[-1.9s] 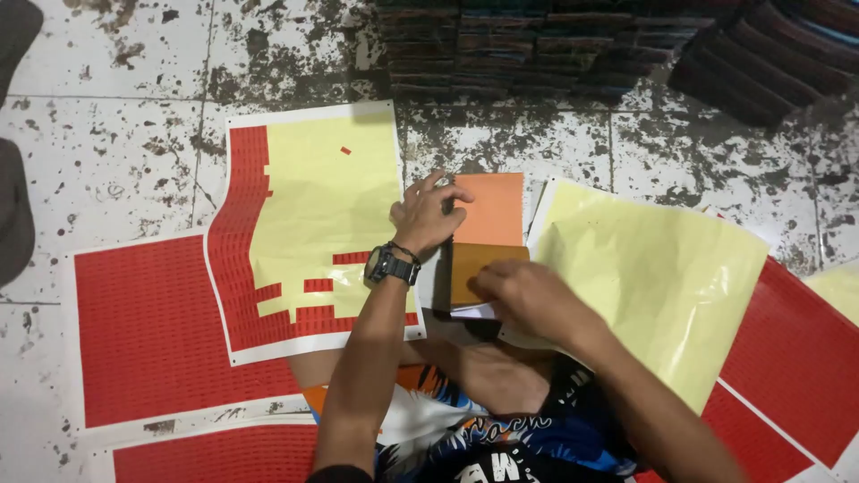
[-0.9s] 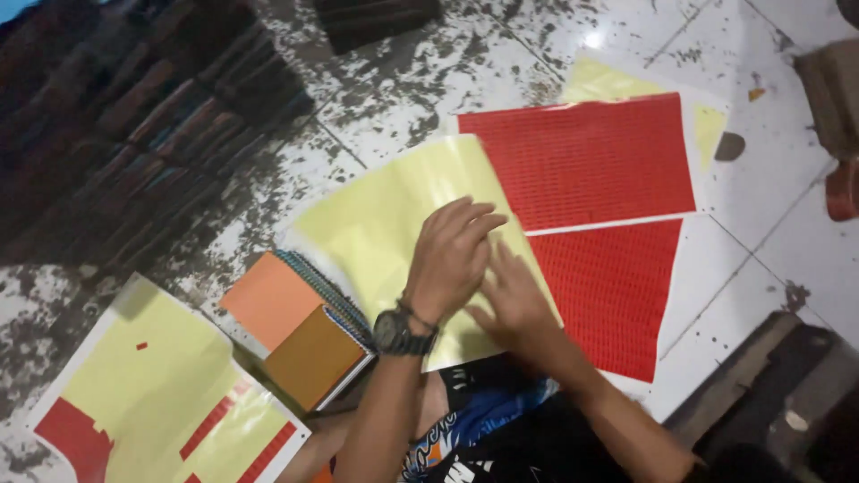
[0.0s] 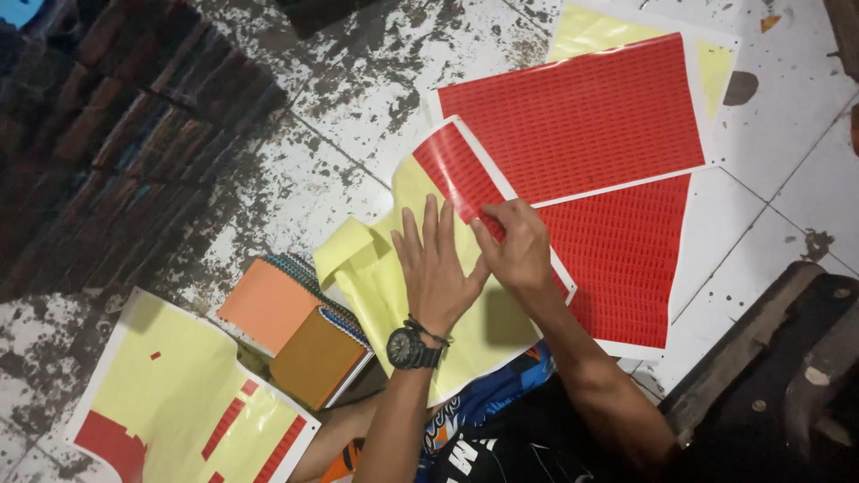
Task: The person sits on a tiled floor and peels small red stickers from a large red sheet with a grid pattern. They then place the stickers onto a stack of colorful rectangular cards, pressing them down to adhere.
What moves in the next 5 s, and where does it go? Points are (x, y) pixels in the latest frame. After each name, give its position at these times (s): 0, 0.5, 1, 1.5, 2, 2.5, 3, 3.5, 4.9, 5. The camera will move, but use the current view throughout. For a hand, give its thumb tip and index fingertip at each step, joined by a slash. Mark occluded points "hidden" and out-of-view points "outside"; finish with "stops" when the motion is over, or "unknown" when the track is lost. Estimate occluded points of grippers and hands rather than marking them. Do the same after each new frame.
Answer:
small red sticker: hidden hidden hidden hidden hidden (461, 213) (442, 199) (422, 185) hidden hidden
small red sticker: hidden (471, 212) (464, 219) (434, 202) (426, 201) (426, 198) (411, 185) (396, 172) hidden hidden
left hand: (492, 254)/(449, 201) (491, 252)/(463, 205) (462, 227)/(457, 222) (454, 248)/(430, 207) (453, 235)/(424, 205) (459, 222)/(425, 199) (458, 231)/(429, 183) (456, 212)/(392, 178) (451, 212)/(403, 164) (460, 217)/(413, 158)
right hand: (472, 221)/(482, 208) (472, 222)/(478, 217) (481, 235)/(481, 205) (468, 216)/(472, 212) (462, 221)/(475, 203) (467, 219)/(463, 209) (463, 209)/(469, 205) (473, 230)/(466, 201) (461, 197)/(473, 184) (462, 198)/(471, 185)

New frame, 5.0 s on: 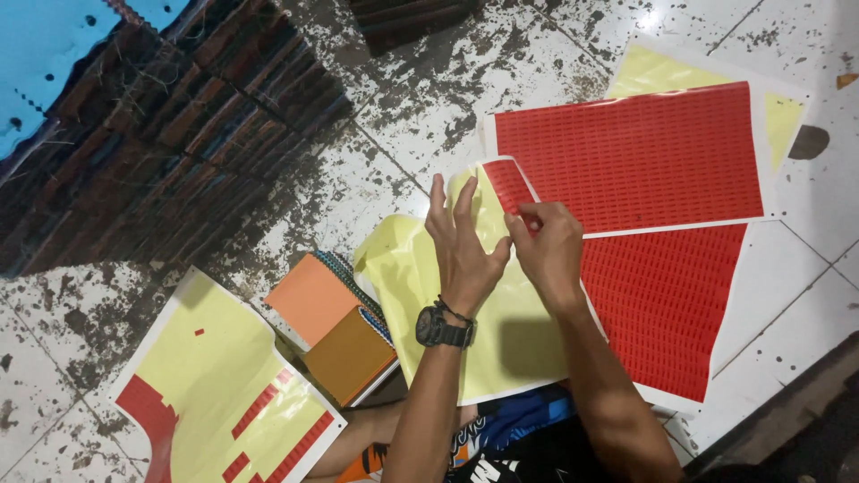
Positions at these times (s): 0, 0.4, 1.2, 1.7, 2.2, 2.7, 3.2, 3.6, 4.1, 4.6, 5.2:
yellow backing sheet with a strip of red stickers: (467, 288) (469, 289) (470, 272) (473, 294) (472, 293) (475, 241) stops
stack of colorful swatch cards: (331, 327) (331, 327) (331, 327) (331, 327) (331, 327) (331, 327) (331, 327) (331, 327) (331, 327) (344, 316) (345, 316)
small red sticker: hidden hidden hidden hidden hidden (405, 235) (258, 332) (233, 365) (266, 304) stops
left hand: (509, 237)/(474, 175) (508, 240)/(472, 182) (498, 228)/(449, 194) (478, 254)/(443, 194) (478, 260)/(439, 204) (342, 265)/(349, 233) (227, 346)/(271, 319) (191, 380)/(242, 355) (268, 333)/(266, 325) (284, 319)/(277, 311) (285, 321)/(276, 306)
right hand: (511, 219)/(522, 207) (509, 219)/(514, 217) (548, 209)/(562, 197) (514, 221)/(525, 213) (512, 220)/(515, 216) (434, 301)/(440, 294) (310, 309)/(303, 298) (268, 339)/(263, 338) (285, 296)/(284, 293) (287, 289)/(289, 288) (297, 293)/(304, 286)

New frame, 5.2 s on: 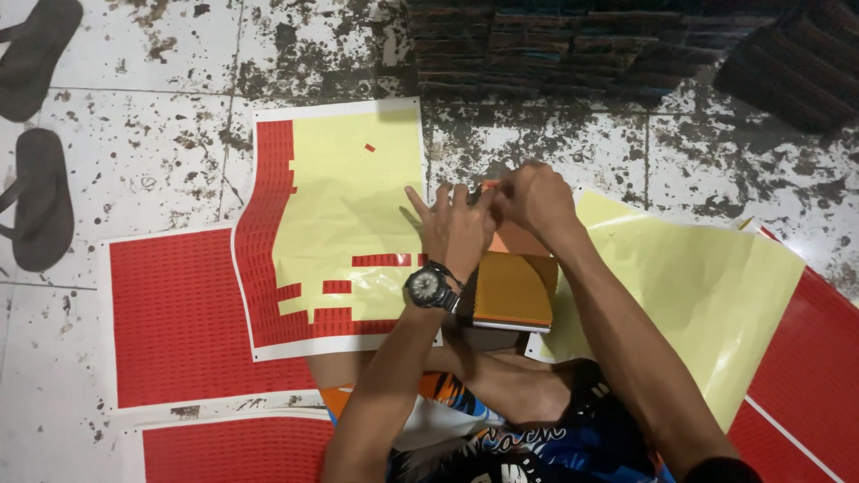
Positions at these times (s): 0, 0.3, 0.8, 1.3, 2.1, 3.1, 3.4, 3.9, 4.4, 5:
left hand: (484, 214)/(490, 197) (478, 208)/(487, 198) (470, 207)/(476, 178) (473, 203)/(479, 168) (483, 199)/(481, 197) (459, 199)/(467, 166) (475, 201)/(486, 167) (469, 202)/(480, 169) (474, 208)/(488, 172) (474, 205)/(479, 192)
right hand: (498, 201)/(504, 200) (512, 185)/(509, 177) (502, 201)/(506, 188) (508, 208)/(504, 199) (504, 194)/(499, 194) (511, 214)/(512, 204) (499, 199)/(496, 192) (496, 197)/(496, 190) (496, 201)/(492, 197) (497, 191)/(497, 193)

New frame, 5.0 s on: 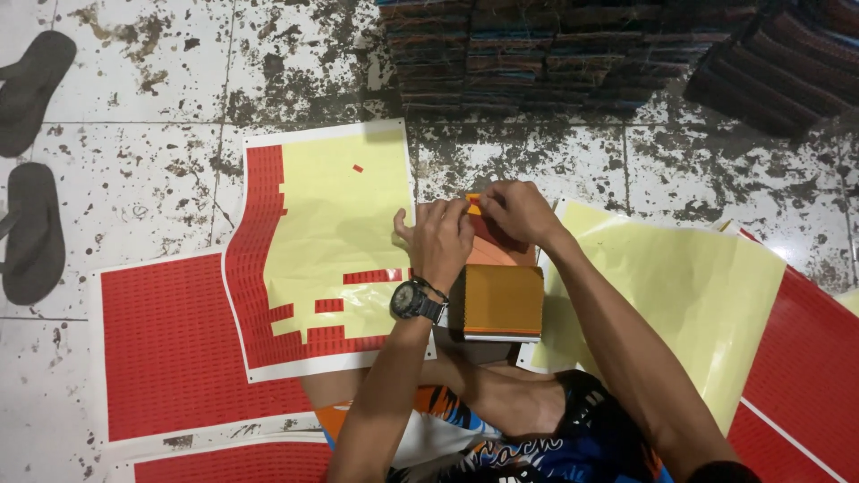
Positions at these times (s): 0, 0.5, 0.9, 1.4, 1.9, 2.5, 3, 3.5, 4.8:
left hand: (461, 219)/(465, 207) (459, 223)/(470, 207) (456, 221)/(468, 199) (457, 209)/(459, 176) (468, 217)/(471, 210) (465, 223)/(471, 210) (447, 212)/(450, 196) (477, 176)/(488, 167) (467, 226)/(470, 208)
right hand: (482, 205)/(483, 207) (492, 212)/(507, 204) (492, 199)/(500, 201) (488, 223)/(486, 220) (486, 213)/(484, 211) (481, 212)/(491, 208) (495, 208)/(496, 202) (480, 232)/(476, 230) (495, 201)/(491, 186)

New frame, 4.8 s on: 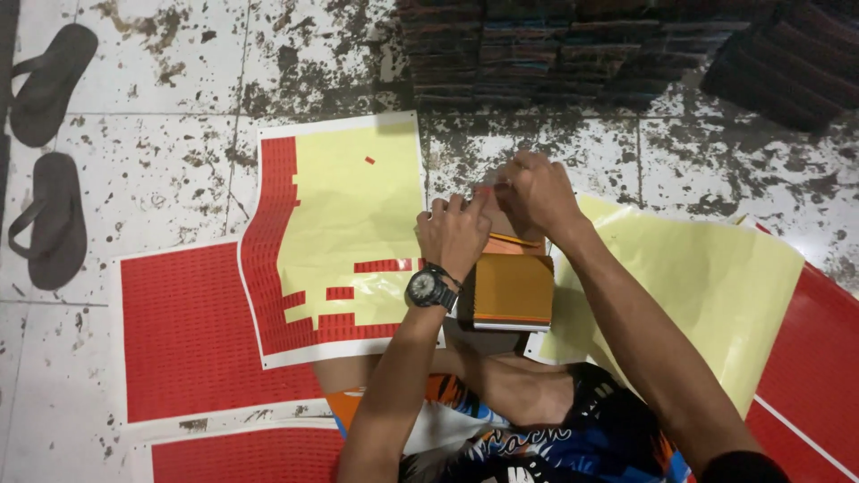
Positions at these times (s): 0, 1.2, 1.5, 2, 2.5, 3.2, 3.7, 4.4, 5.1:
small red sticker: hidden (492, 224) (493, 193) (486, 198) hidden hidden hidden hidden hidden
left hand: (479, 217)/(482, 199) (474, 165)/(488, 162) (481, 198)/(487, 191) (480, 208)/(479, 200) (478, 213)/(481, 199) (470, 219)/(481, 214) (467, 216)/(479, 205) (481, 230)/(483, 212) (509, 258)/(473, 223)
right hand: (507, 193)/(503, 178) (504, 227)/(502, 226) (502, 206)/(502, 206) (494, 199)/(498, 200) (511, 197)/(505, 188) (507, 256)/(498, 209) (511, 226)/(506, 201) (508, 309)/(505, 311) (539, 244)/(559, 232)

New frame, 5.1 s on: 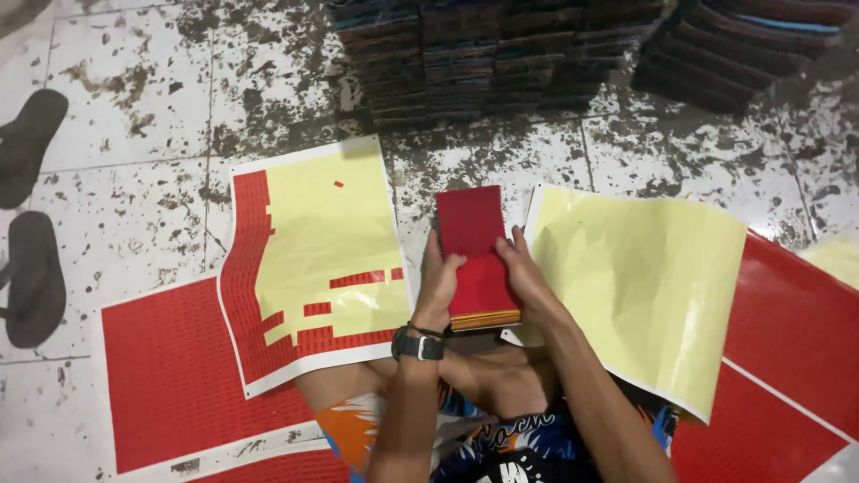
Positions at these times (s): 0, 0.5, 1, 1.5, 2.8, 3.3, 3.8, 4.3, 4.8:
yellow backing sheet with a strip of red stickers: (631, 288) (631, 288) (615, 277) (581, 327) (581, 326) (587, 329) (578, 331) (587, 333) (581, 328)
small red sticker: hidden hidden hidden hidden hidden hidden (693, 267) (698, 248) (703, 227)
left hand: (469, 253)/(435, 226) (465, 239)/(419, 214) (731, 302)/(752, 295) (677, 324)/(687, 276) (700, 297)/(721, 261) (702, 301)/(722, 247) (690, 305)/(684, 239) (714, 301)/(775, 256) (704, 267)/(695, 208)
right hand: (496, 237)/(516, 226) (510, 244)/(539, 209) (623, 346)/(663, 313) (701, 326)/(712, 313) (690, 286)/(701, 284) (704, 284)/(713, 283) (687, 284)/(695, 282) (689, 285)/(695, 282) (697, 294)/(708, 278)

